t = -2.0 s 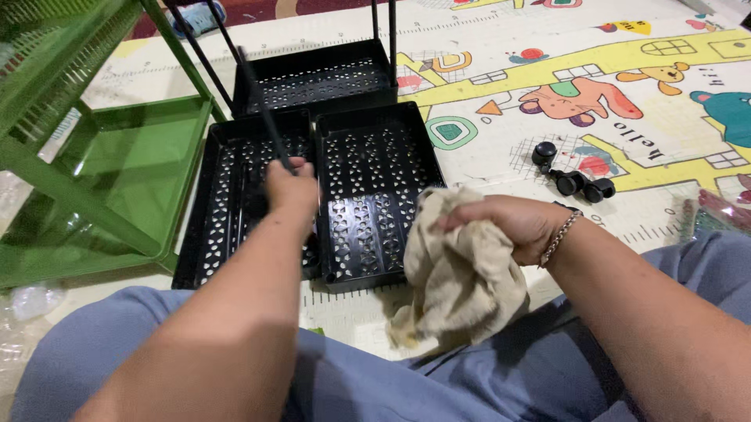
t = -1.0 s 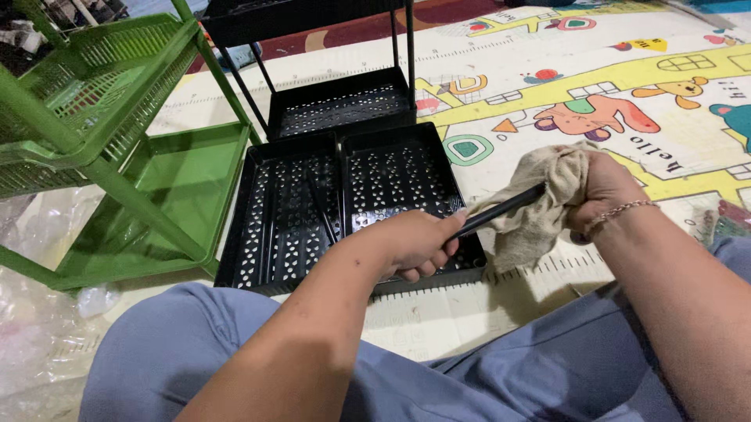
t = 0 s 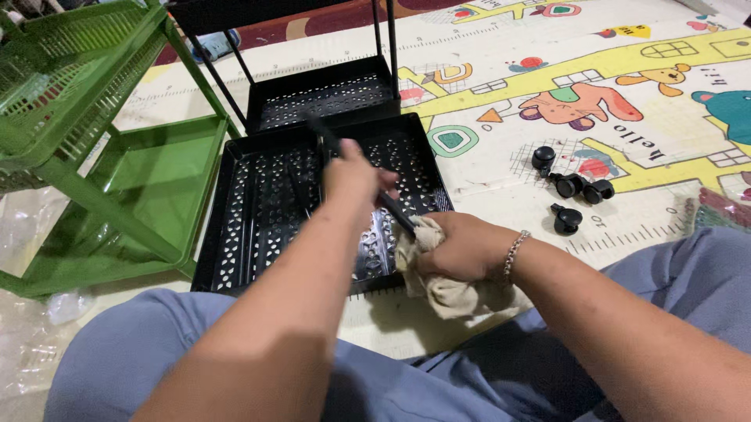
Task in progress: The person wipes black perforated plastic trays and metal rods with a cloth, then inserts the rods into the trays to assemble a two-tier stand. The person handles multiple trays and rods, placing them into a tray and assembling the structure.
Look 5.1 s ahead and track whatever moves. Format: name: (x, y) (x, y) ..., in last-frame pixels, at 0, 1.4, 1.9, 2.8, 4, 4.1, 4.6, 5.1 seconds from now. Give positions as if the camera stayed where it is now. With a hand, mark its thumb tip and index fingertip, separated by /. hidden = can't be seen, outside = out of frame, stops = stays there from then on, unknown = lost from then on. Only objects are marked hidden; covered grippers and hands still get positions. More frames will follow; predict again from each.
beige cloth: (452, 275) (529, 193) (471, 216) (482, 202) (464, 235) (475, 230) (471, 232) (458, 244)
black metal rod: (366, 178) (268, 228) stops
black caster wheel: (567, 219) hidden hidden (416, 191) (408, 198) (406, 180) (413, 190) (407, 223)
left hand: (347, 140)/(363, 161) (404, 171)/(409, 173) (434, 185)/(464, 204) (405, 195)/(421, 205) (407, 195)/(420, 202) (402, 193)/(419, 198) (407, 191)/(430, 199) (437, 229)/(437, 214)
right hand: (419, 270)/(411, 250) (519, 160)/(515, 159) (458, 161)/(458, 155) (475, 177)/(464, 149) (442, 207)/(427, 178) (457, 195)/(447, 171) (450, 201)/(450, 186) (427, 222)/(419, 204)

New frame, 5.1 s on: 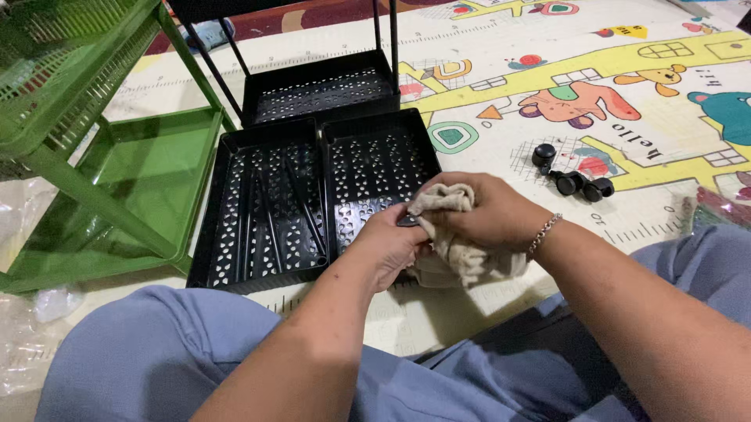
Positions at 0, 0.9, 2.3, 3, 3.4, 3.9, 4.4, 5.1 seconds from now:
beige cloth: (458, 240) (563, 237) (476, 220) (455, 227) (444, 263) (455, 276) (467, 251) (522, 258)
black caster wheel: (407, 219) hidden (292, 234) stops
black caster wheel: (568, 183) hidden (407, 192) (402, 190) (401, 213) hidden hidden hidden
black caster wheel: (597, 189) (597, 189) (597, 189) (597, 189) (597, 189) (597, 189) (539, 201) (491, 211)
left hand: (436, 226)/(435, 210) (292, 220)/(273, 221) (386, 172)/(411, 168) (391, 182)/(432, 180) (390, 197)/(421, 209) (377, 173)/(419, 193) (396, 172)/(391, 188) (324, 163)/(328, 186)
right hand: (426, 218)/(418, 200) (551, 201)/(576, 185) (475, 166)/(464, 161) (441, 179)/(435, 158) (419, 232)/(427, 211) (415, 213)/(405, 205) (433, 195)/(430, 188) (492, 213)/(514, 191)

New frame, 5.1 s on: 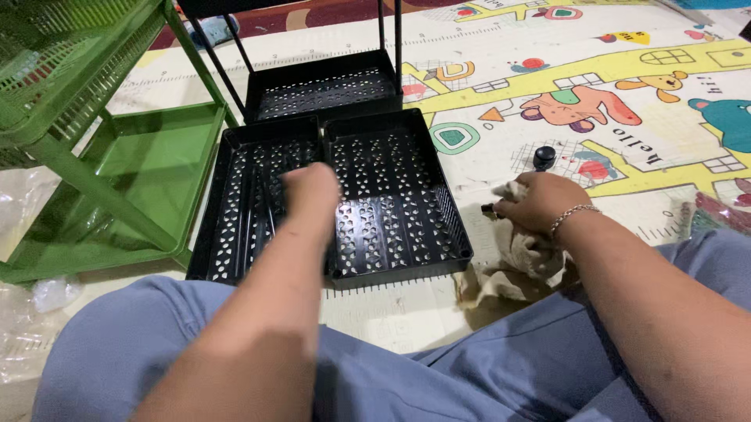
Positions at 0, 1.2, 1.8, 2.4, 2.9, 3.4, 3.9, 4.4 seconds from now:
beige cloth: (522, 258) (463, 245) (463, 227) (474, 236) (461, 260) (479, 250) (470, 255) (545, 234)
black caster wheel: (493, 210) (418, 200) (427, 200) (438, 192) (432, 216) (448, 219) (440, 203) (384, 209)
left hand: (326, 159)/(330, 182) (426, 193)/(425, 202) (423, 188)/(411, 211) (420, 174)/(430, 189) (428, 199)/(426, 219) (445, 205)/(455, 209) (439, 200)/(445, 211) (305, 202)/(284, 190)
right hand: (494, 212)/(516, 190) (447, 169)/(442, 188) (461, 152)/(457, 165) (476, 169)/(480, 160) (417, 228)/(422, 203) (462, 172)/(463, 188) (446, 183)/(467, 204) (531, 187)/(536, 159)

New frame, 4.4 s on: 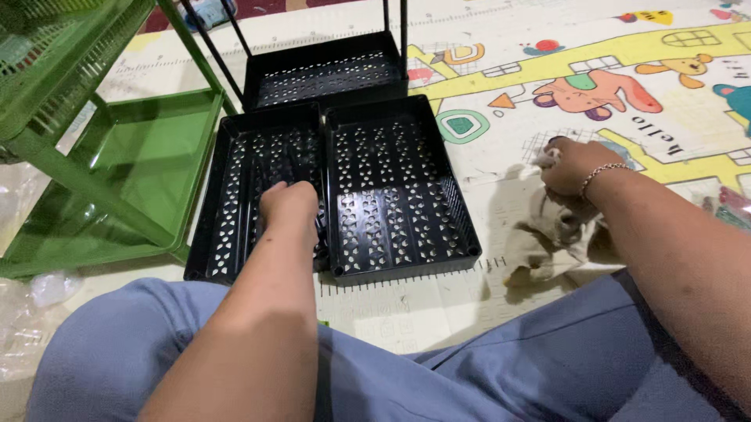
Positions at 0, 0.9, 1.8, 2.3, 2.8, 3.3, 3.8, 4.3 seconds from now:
beige cloth: (557, 229) (556, 235) (502, 233) (483, 248) (495, 228) (504, 218) (489, 230) (479, 233)
black caster wheel: (386, 211) (276, 221) stops
black caster wheel: (555, 144) hidden (446, 190) (444, 215) (449, 217) (450, 205) (442, 199) (431, 206)
left hand: (305, 194)/(284, 181) (356, 188)/(343, 179) (437, 191)/(444, 190) (458, 225)/(467, 230) (449, 217)/(456, 214) (444, 213)/(444, 199) (447, 210)/(423, 190) (444, 210)/(430, 195)
right hand: (544, 179)/(550, 149) (546, 185)/(570, 161) (453, 184)/(458, 172) (449, 196)/(454, 186) (470, 177)/(474, 169) (500, 147)/(498, 150) (458, 187)/(463, 174) (461, 187)/(462, 185)

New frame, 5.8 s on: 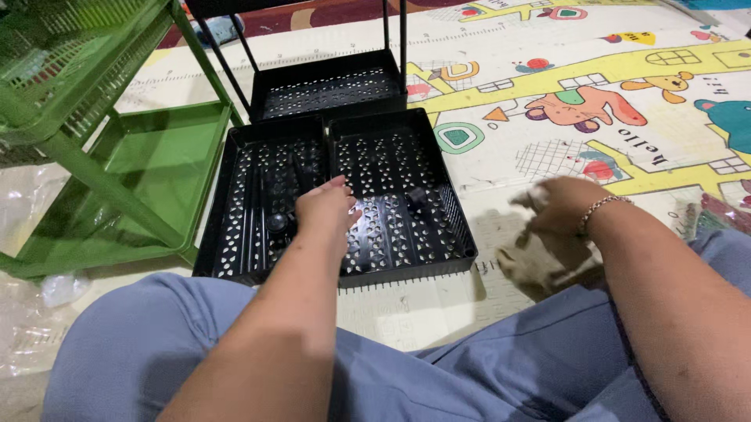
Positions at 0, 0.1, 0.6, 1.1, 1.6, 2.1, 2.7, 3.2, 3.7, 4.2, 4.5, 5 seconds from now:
beige cloth: (549, 252) (550, 258) (565, 236) stops
black caster wheel: (418, 199) (418, 199) (406, 206) (392, 214) (398, 210) (417, 198) stops
black perforated tray: (269, 197) (269, 197) (269, 197) (258, 199) (253, 199) (267, 200) (373, 164) (407, 180) (398, 179) (351, 188) (296, 183) (256, 193)
black perforated tray: (397, 195) (397, 195) (397, 195) (397, 195) (397, 195) (397, 195) (397, 195) (397, 195) (424, 269) (378, 276) (296, 281) (257, 280)
left hand: (341, 194)/(341, 179) (336, 197)/(331, 181) (260, 236)/(253, 238) (276, 234)/(272, 238) (275, 232)/(274, 239) (290, 236)/(291, 245) (319, 227)/(294, 239) (347, 236)/(340, 220) (348, 245)/(337, 233) (284, 229)/(263, 240) (265, 202)/(226, 193) (290, 192)/(284, 180)
right hand: (520, 230)/(529, 198) (521, 246)/(533, 208) (420, 226)/(402, 190) (392, 228)/(391, 214) (348, 205)/(354, 196) (339, 203)/(350, 220) (445, 208)/(440, 184) (476, 218)/(467, 195) (469, 216)/(465, 210) (415, 225)/(408, 233) (357, 231)/(357, 238) (305, 262)/(299, 247)

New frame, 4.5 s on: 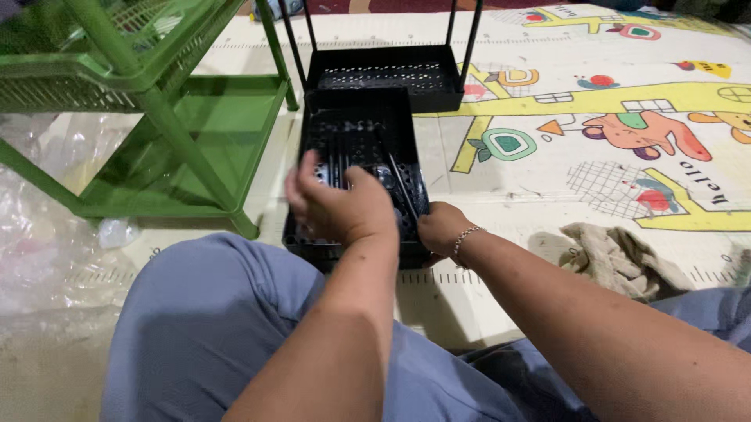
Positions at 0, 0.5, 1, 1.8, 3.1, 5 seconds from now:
black perforated tray: (358, 164) (315, 168) (308, 170) stops
black perforated tray: (352, 258) (308, 252) (295, 259) (295, 259) (295, 259) hidden
black two-tier stand: (383, 49) (383, 49) (383, 49) (392, 70) (660, 35) (632, 49)
left hand: (346, 175)/(311, 161) (366, 170)/(361, 158) (424, 177)/(421, 166) (440, 200)/(436, 199) (468, 10)/(456, 28) (448, 128)/(426, 111)
right hand: (419, 219)/(415, 226) (362, 241)/(356, 226) (437, 136)/(440, 133) (470, 48)/(469, 56) outside (646, 59)/(643, 76)

